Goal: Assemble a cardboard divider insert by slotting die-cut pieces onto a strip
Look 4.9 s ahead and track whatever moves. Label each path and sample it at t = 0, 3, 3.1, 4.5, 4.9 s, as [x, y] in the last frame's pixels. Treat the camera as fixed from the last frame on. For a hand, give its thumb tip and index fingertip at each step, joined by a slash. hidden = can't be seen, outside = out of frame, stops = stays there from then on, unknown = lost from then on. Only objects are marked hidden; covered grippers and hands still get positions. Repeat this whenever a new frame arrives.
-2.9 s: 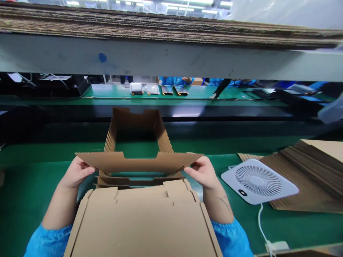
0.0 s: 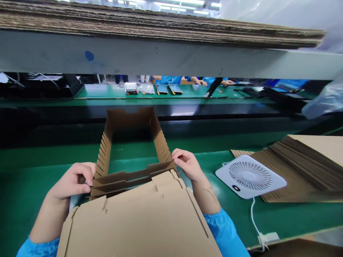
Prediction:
stack of die-cut cardboard dividers: [139, 225] hidden outside hidden hidden
slotted cardboard divider: [137, 177] [139, 165] hidden hidden hidden
right hand: [173, 160]/[173, 161] [172, 152]/[169, 154] [171, 153]/[168, 155] unknown

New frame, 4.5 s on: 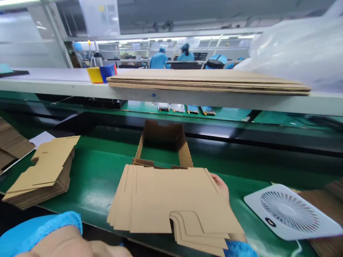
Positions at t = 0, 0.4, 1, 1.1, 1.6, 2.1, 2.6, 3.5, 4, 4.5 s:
stack of die-cut cardboard dividers: hidden hidden [172, 205] [172, 205] [172, 205] [173, 199] [170, 192] [166, 182] stops
slotted cardboard divider: hidden hidden hidden hidden hidden [173, 193] [176, 188] [178, 191] [173, 183] [175, 165]

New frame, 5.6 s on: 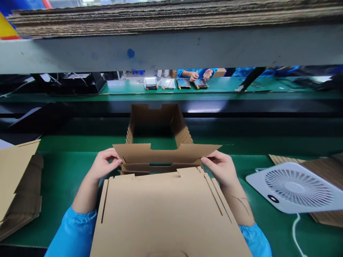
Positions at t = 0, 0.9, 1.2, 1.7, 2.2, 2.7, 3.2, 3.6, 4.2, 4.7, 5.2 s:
slotted cardboard divider: [165, 155] [160, 157] [162, 160] [159, 162] stops
slotted cardboard divider: hidden hidden hidden hidden [167, 204] [168, 202] [164, 191] [165, 193] [166, 192] [171, 202] [168, 202]
left hand: [122, 160]/[121, 161] [122, 157]/[120, 158] [117, 158]/[121, 154] [99, 181]/[114, 161] [115, 160]/[118, 153] [105, 172]/[106, 169] [113, 157]/[116, 156] [113, 154]/[113, 152] [112, 153]/[114, 153] [104, 170]/[114, 162] [111, 164]/[111, 163]
right hand: [200, 157]/[201, 159] [201, 155]/[202, 159] [208, 158]/[204, 157] [218, 168]/[207, 159] [208, 165]/[204, 160] [208, 166]/[204, 165] [209, 162]/[206, 161] [207, 161]/[204, 158] [206, 161]/[203, 159] [212, 166]/[203, 160] [210, 167]/[200, 164]

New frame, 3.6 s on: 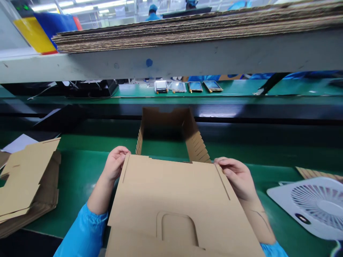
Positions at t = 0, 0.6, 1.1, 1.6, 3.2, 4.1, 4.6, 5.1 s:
slotted cardboard divider: [176, 198] [176, 198] [182, 209] [179, 208] [172, 150] [167, 156] [169, 156] [168, 160]
left hand: [125, 155]/[125, 153] [124, 154]/[125, 154] [117, 169]/[125, 163] [123, 165]/[123, 164] [132, 155]/[130, 158] [130, 155]/[129, 158] [131, 155]/[130, 158] [133, 163]/[132, 161]
right hand: [222, 169]/[219, 166] [221, 169]/[218, 167] [227, 174]/[218, 168] [226, 176]/[214, 172] [208, 159]/[210, 164] [207, 161]/[206, 166] [205, 160]/[203, 162] unknown

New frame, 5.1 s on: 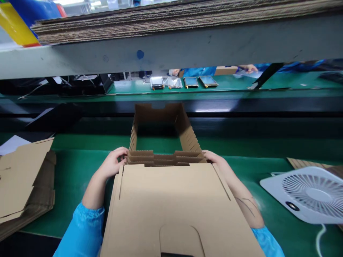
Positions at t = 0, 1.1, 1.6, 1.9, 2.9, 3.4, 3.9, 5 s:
slotted cardboard divider: hidden [170, 177] [172, 161] [165, 143] [161, 146] [163, 147] [162, 152] hidden
left hand: [130, 160]/[129, 158] [121, 152]/[122, 152] [120, 157]/[127, 154] [121, 149]/[125, 150] [129, 151]/[125, 151] [127, 152]/[126, 151] [126, 153]/[126, 147] [120, 153]/[122, 152]

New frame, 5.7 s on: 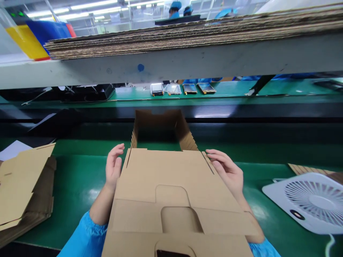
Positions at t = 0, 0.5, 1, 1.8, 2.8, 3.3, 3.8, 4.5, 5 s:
slotted cardboard divider: [171, 175] [170, 175] [171, 153] [163, 134] [161, 144] [162, 146] [162, 151] hidden hidden
slotted cardboard divider: [180, 203] [180, 203] [180, 203] [180, 203] [180, 203] [180, 203] [180, 203] [169, 172] [166, 163]
left hand: [118, 157]/[122, 152] [113, 163]/[124, 163] unknown
right hand: [213, 161]/[208, 160] [217, 164]/[209, 171] [219, 163]/[206, 155] [215, 160]/[203, 149] [212, 157]/[199, 150] [209, 157]/[197, 152] unknown

